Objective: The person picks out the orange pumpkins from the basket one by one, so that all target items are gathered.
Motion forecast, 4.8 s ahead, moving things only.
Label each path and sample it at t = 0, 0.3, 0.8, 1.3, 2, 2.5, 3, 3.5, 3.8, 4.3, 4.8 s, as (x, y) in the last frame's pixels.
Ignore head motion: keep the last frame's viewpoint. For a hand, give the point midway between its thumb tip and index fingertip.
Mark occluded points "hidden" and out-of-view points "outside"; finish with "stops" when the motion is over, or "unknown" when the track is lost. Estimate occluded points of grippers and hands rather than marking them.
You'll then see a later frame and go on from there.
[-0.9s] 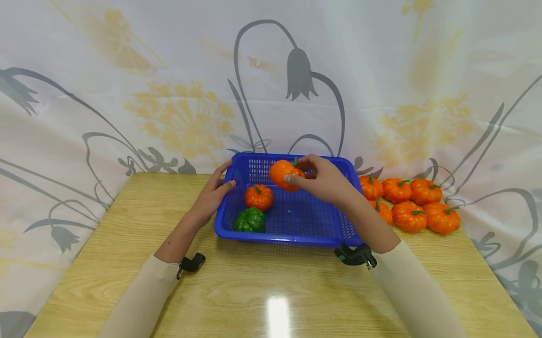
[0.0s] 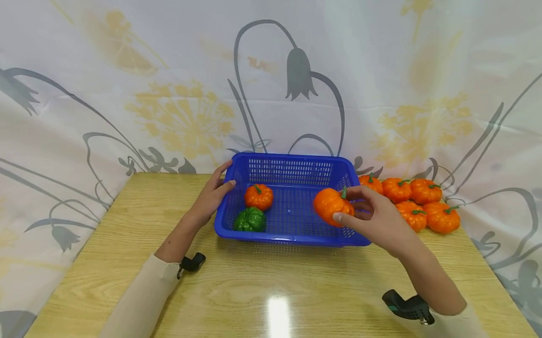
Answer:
small orange pumpkin: (333, 207) (350, 217) (382, 225) (398, 238) (390, 248) (386, 246) (382, 249) stops
right hand: (340, 204) (359, 214) (385, 224) (399, 236) (386, 246) (384, 245) (386, 240) (369, 210) (338, 195) (289, 186) (265, 197)

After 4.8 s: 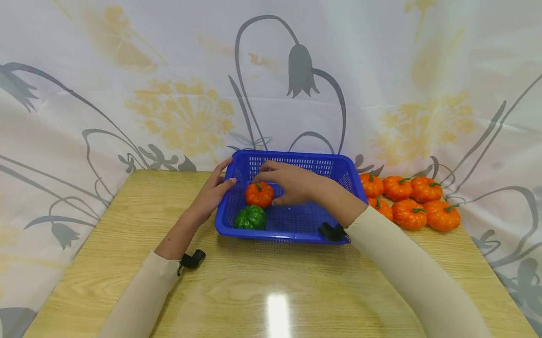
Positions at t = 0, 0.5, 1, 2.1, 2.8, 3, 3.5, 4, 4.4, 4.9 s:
small orange pumpkin: (259, 194) (259, 195) (258, 195) (285, 188) (332, 191) (347, 197) (378, 212) (402, 225) (417, 234) (426, 241)
right hand: (265, 195) (259, 199) (258, 197) (282, 190) (331, 194) (345, 199) (375, 213) (396, 226) (411, 233) (420, 239)

